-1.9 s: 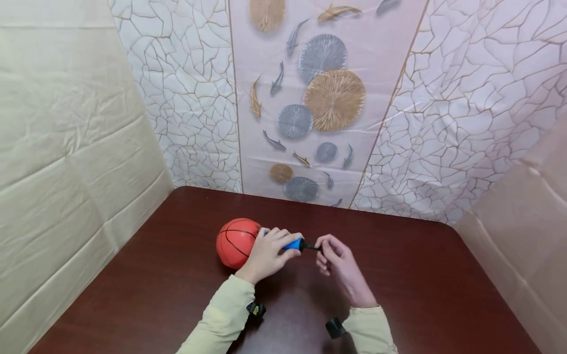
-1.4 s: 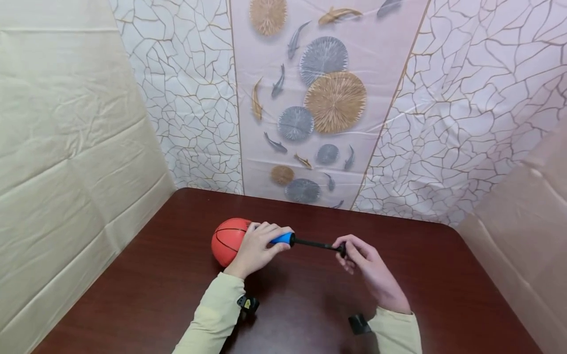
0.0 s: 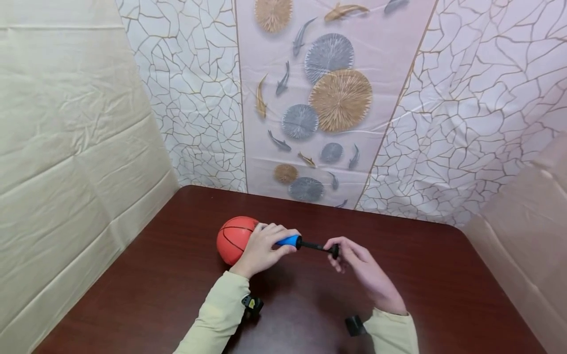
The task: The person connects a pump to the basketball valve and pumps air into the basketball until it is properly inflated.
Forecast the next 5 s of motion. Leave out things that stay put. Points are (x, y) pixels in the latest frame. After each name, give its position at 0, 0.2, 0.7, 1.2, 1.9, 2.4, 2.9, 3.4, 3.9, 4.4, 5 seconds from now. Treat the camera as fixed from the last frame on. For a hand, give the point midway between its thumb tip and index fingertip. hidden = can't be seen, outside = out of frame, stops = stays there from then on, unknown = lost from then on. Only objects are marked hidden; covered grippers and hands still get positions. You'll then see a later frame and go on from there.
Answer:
right hand: (336, 244) (336, 245) (334, 244) (323, 241) (322, 243) (340, 241) (322, 246) (322, 244) (342, 239) (333, 242) (319, 245)

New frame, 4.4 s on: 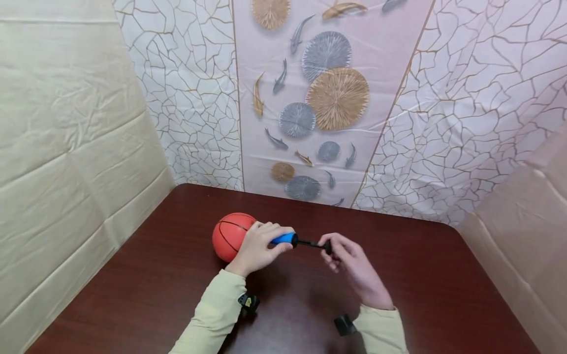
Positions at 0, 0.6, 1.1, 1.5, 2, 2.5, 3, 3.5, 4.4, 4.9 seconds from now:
right hand: (330, 241) (316, 244) (326, 238) (324, 243) (318, 242) (338, 240) (324, 241) (310, 246) (318, 242) (311, 243)

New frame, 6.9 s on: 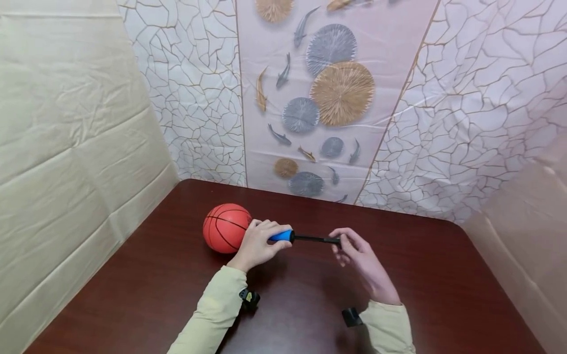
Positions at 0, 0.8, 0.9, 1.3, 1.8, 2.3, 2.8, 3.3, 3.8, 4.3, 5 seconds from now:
right hand: (336, 234) (337, 238) (328, 239) (320, 241) (309, 241) (334, 234) (308, 242) (334, 237) (312, 239) (322, 233) (336, 232)

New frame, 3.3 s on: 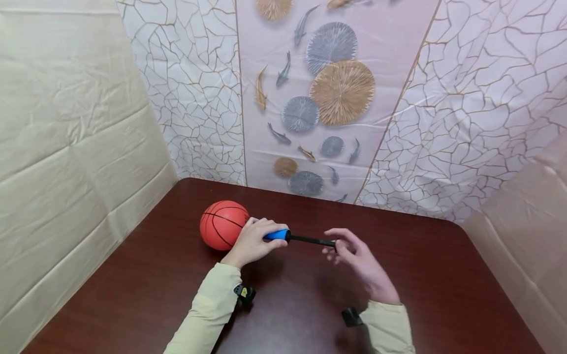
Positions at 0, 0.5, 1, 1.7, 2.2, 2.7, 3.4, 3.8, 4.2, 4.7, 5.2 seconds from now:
blue hand pump with black plunger: (278, 234) (282, 240) (279, 237) (275, 232) (280, 239) (279, 236) (277, 233) (285, 243) (275, 233) (282, 241) (281, 238)
left hand: (293, 235) (299, 240) (296, 237) (291, 233) (299, 240) (297, 237) (293, 234) (303, 243) (292, 235) (300, 242) (298, 239)
right hand: (334, 237) (312, 239) (322, 233) (336, 232) (308, 240) (323, 234) (339, 234) (310, 240) (334, 235) (305, 241) (326, 236)

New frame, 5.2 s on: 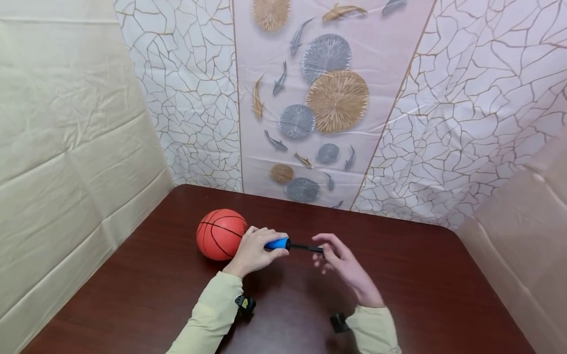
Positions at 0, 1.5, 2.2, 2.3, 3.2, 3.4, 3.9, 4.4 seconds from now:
right hand: (322, 242) (334, 241) (329, 244) (336, 242) (331, 240) (312, 243) (324, 243) (310, 246)

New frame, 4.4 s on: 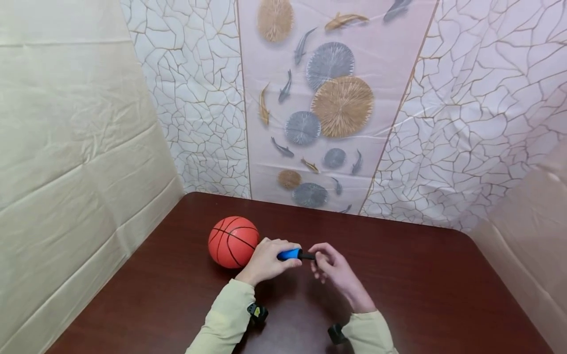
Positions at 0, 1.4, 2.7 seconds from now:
left hand: (307, 254) (269, 238) unknown
right hand: (318, 251) (298, 271) unknown

